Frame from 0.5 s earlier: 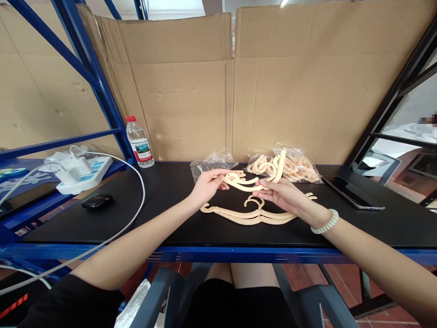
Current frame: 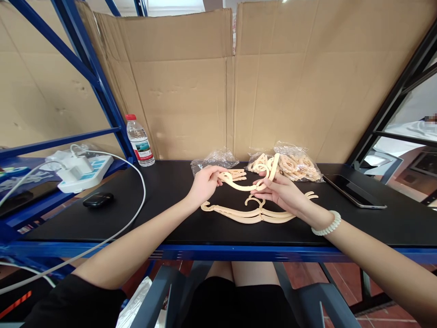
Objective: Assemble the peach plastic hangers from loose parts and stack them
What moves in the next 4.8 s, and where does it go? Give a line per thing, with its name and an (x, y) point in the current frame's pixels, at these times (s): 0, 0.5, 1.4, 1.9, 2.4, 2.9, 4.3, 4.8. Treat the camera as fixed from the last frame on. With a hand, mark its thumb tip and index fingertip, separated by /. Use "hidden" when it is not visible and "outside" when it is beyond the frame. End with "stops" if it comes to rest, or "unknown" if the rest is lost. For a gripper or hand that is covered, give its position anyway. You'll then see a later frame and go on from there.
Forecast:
peach folding plastic hanger: (250, 186) (246, 184) (248, 183) (246, 184) (249, 184) (247, 179) (228, 187) (230, 186)
left hand: (219, 174)/(228, 173) (240, 178)/(236, 173) (246, 181)/(243, 177) (244, 184)/(241, 180) (249, 189)/(251, 177) (244, 184)/(248, 186) (221, 192)/(225, 184) (224, 192)/(223, 193)
right hand: (262, 178)/(261, 175) (250, 188)/(249, 184) (249, 189)/(251, 192) (251, 187)/(254, 192) (250, 191)/(253, 194) (255, 182)/(250, 171) (242, 188)/(242, 183) (241, 185)/(240, 185)

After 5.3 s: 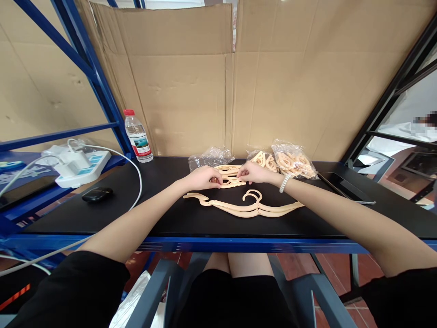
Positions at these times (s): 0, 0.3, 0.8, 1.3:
left hand: (220, 187)/(221, 188) (221, 186)/(221, 188) (221, 185)/(222, 186) (197, 199)/(206, 191)
right hand: (241, 181)/(240, 183) (241, 181)/(240, 183) (249, 171)/(246, 174) (300, 182)/(295, 181)

